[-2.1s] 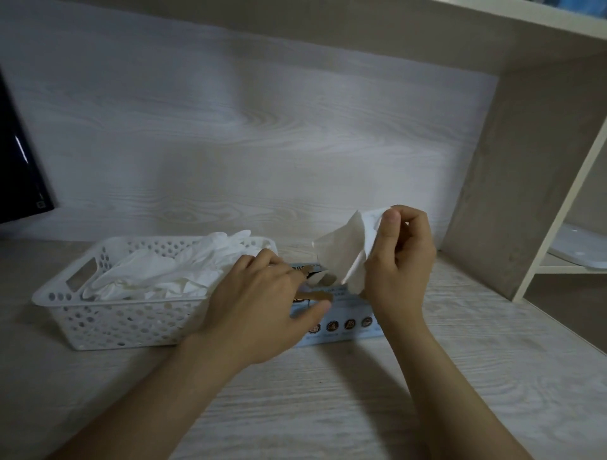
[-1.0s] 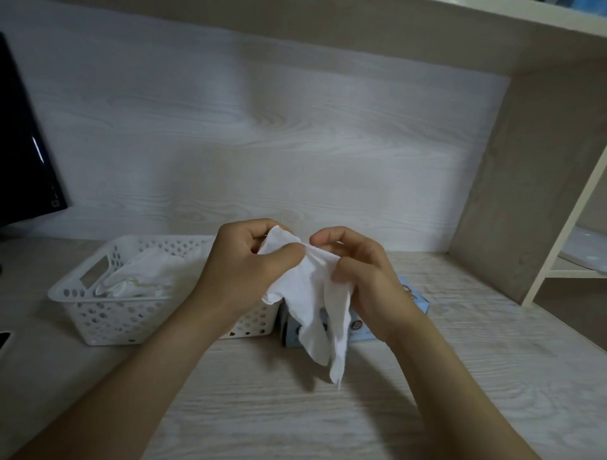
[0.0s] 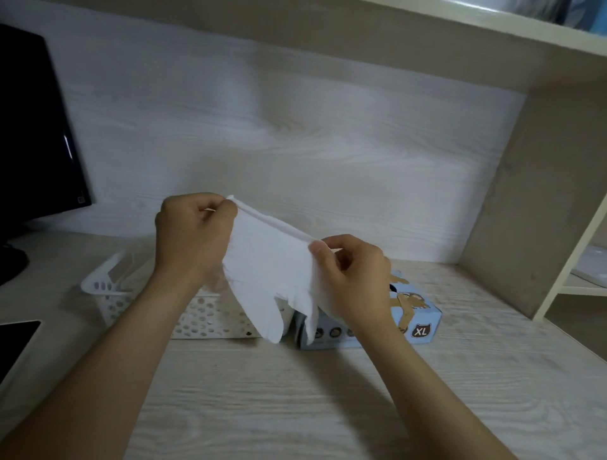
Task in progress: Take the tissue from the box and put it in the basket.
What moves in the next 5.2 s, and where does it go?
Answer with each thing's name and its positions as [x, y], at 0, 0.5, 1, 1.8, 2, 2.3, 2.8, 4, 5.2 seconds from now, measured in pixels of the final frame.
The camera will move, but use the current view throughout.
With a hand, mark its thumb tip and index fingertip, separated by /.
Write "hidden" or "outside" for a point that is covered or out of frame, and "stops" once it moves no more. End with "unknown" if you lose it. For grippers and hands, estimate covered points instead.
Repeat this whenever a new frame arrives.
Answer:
white disposable glove: [271, 266] [229, 243] [236, 259] [236, 259] [236, 259] [236, 259] [236, 259] [236, 259] hidden
white disposable glove: hidden [376, 278] [376, 278] [336, 287] [336, 289] [334, 290] [346, 273] [354, 260] [320, 310]
left hand: [226, 205]/[234, 223] [162, 206]/[158, 194] [195, 250]/[207, 254] [324, 292]/[313, 291] [329, 302]/[315, 300] [339, 314]/[319, 307] [339, 317]/[320, 305] [335, 316]/[336, 289] [313, 226]/[278, 269]
right hand: [319, 241]/[316, 252] [272, 201]/[286, 227] [263, 230]/[257, 222] [343, 286]/[340, 271] [353, 289]/[343, 283] [342, 291]/[334, 284] [362, 261]/[356, 260] [382, 232]/[372, 237] [332, 273]/[320, 261]

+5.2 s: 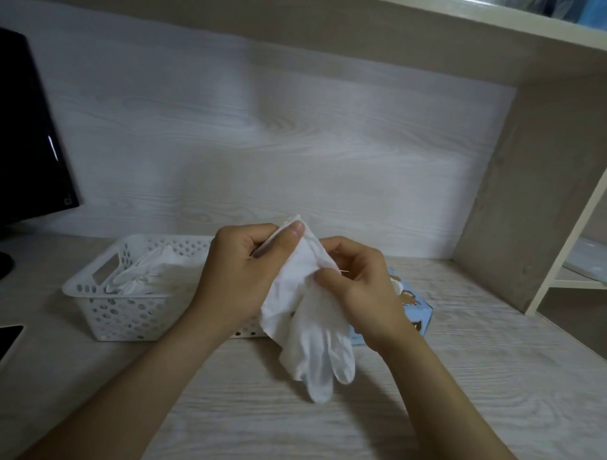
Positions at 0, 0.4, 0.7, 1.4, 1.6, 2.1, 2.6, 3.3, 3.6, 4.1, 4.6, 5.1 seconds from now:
white disposable glove: [307, 308] [280, 283] [246, 258] [218, 264] [218, 264] [218, 264] [218, 264] [218, 264] [218, 264] hidden hidden hidden
white disposable glove: hidden hidden [354, 271] [354, 271] [354, 271] [354, 271] [323, 271] [345, 254] [368, 246] [342, 265] [333, 285] [312, 305]
left hand: [298, 224]/[264, 268] [248, 195]/[223, 240] [193, 191]/[206, 215] [158, 251]/[163, 237] [184, 254]/[209, 252] [262, 252]/[262, 261] [301, 287]/[297, 282] [332, 297]/[329, 273] [335, 308]/[322, 292] [309, 250]/[311, 247] [313, 260]/[313, 270] [313, 254]/[307, 234]
right hand: [320, 271]/[307, 259] [322, 271]/[306, 274] [302, 233]/[299, 232] [258, 218]/[254, 217] [232, 248]/[227, 232] [314, 255]/[302, 237] [345, 248]/[338, 256] [376, 226]/[362, 231] [413, 219]/[392, 222] [370, 222]/[356, 226] [356, 254]/[345, 241] [325, 266]/[314, 243]

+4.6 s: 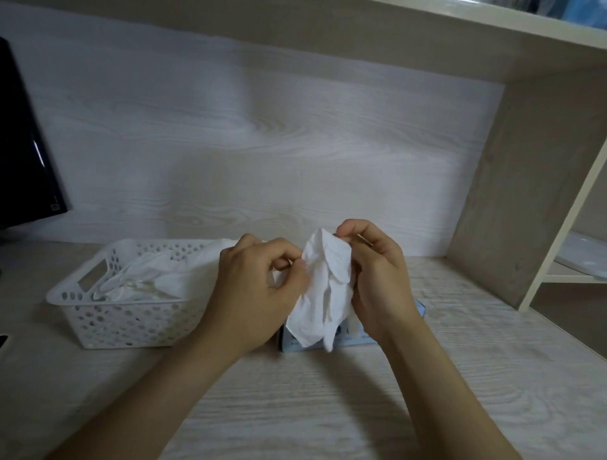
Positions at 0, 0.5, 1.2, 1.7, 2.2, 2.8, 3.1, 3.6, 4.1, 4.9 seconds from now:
white disposable glove: [322, 286] [302, 307] [271, 288] [202, 251] [182, 261] [191, 273] [200, 268] [185, 272] [163, 269] [166, 266]
left hand: [302, 262]/[302, 272] [301, 256]/[295, 235] [256, 208]/[233, 251] [166, 192]/[175, 226] [143, 206]/[130, 239] [211, 256]/[209, 257] [217, 270]/[215, 255] [180, 253]/[182, 259] [128, 266]/[141, 246] [180, 273]/[163, 265]
right hand: [346, 254]/[334, 241] [315, 267]/[303, 244] [311, 259]/[309, 276] [256, 213]/[273, 240] [209, 218]/[234, 210] [234, 259]/[225, 245] [264, 270]/[240, 265] [230, 235]/[230, 247] [220, 233]/[229, 237] [197, 283]/[210, 281]

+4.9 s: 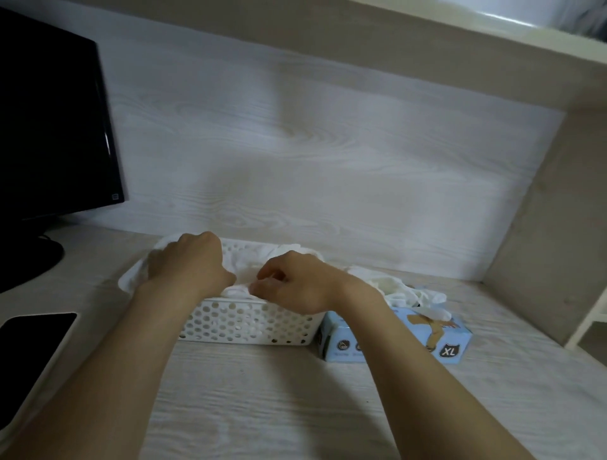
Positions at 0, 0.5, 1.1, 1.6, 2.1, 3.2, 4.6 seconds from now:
white disposable glove: [247, 267] [268, 275] [268, 275] [268, 275] hidden hidden hidden
white disposable glove: [391, 288] [391, 288] [402, 284] [436, 286] [386, 308] [375, 317] [246, 246]
left hand: [232, 271]/[216, 262] [339, 272]/[331, 283] [353, 304]/[358, 287] [362, 269]/[355, 236] [345, 252]/[348, 257] [331, 232]/[329, 245] [193, 203]/[196, 229]
right hand: [251, 284]/[259, 282] [369, 270]/[365, 251] [406, 253]/[396, 256] [436, 243]/[416, 252] [381, 259]/[368, 262] [375, 290]/[374, 302] [271, 217]/[301, 233]

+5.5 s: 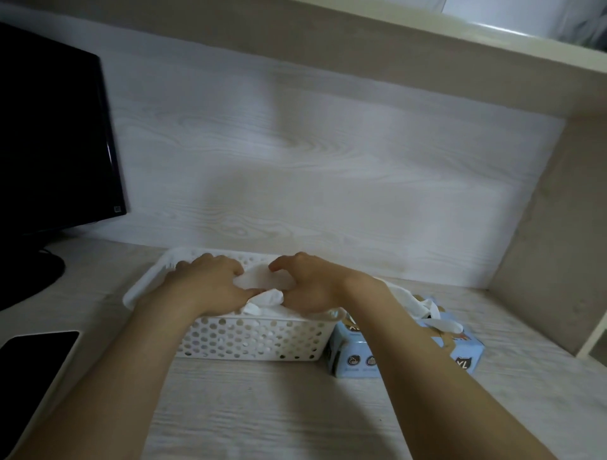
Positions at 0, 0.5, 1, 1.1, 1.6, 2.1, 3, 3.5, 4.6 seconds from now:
white disposable glove: [264, 285] [249, 283] [249, 283] [249, 283] [249, 283] [249, 283] hidden hidden hidden
white disposable glove: [406, 300] [406, 300] [372, 294] [372, 296] [399, 284] [411, 286] [381, 322] [347, 315] [257, 272]
left hand: [279, 280]/[251, 280] [338, 277]/[332, 286] [370, 316]/[351, 308] [368, 317]/[349, 305] [376, 322]/[361, 310] [388, 294]/[369, 276] [372, 263]/[351, 269] [320, 236]/[334, 227] [196, 247]/[207, 239]
right hand: [283, 294]/[272, 264] [365, 266]/[345, 258] [377, 287]/[378, 277] [380, 283]/[384, 281] [426, 261]/[412, 262] [438, 257]/[421, 261] [382, 292]/[364, 283] [368, 301]/[356, 285] [303, 253]/[306, 251]

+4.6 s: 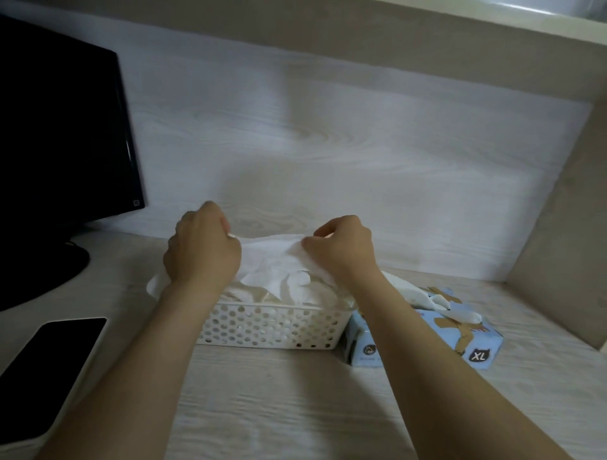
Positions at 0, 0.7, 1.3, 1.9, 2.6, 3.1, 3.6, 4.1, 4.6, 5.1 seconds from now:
white disposable glove: [273, 262] [286, 278] [291, 274] [291, 274] [291, 274] [291, 274] hidden hidden hidden hidden
white disposable glove: [410, 292] [410, 292] [410, 292] [435, 301] [544, 289] [522, 296] [495, 332] [459, 344] [389, 308] [289, 254]
left hand: [214, 238]/[224, 230] [278, 281]/[272, 284] [355, 283]/[354, 288] [376, 321]/[379, 314] [384, 307]/[381, 309] [432, 331]/[387, 314] [350, 259]/[360, 263] [349, 264]/[343, 265] [295, 224]/[295, 236] [228, 199]/[229, 208]
right hand: [317, 244]/[321, 243] [290, 295]/[295, 258] [395, 281]/[379, 261] [405, 283]/[404, 297] [473, 259]/[454, 253] [432, 261]/[426, 280] [418, 301]/[406, 265] [381, 293]/[391, 260] [386, 283]/[375, 286] [345, 212]/[343, 216]

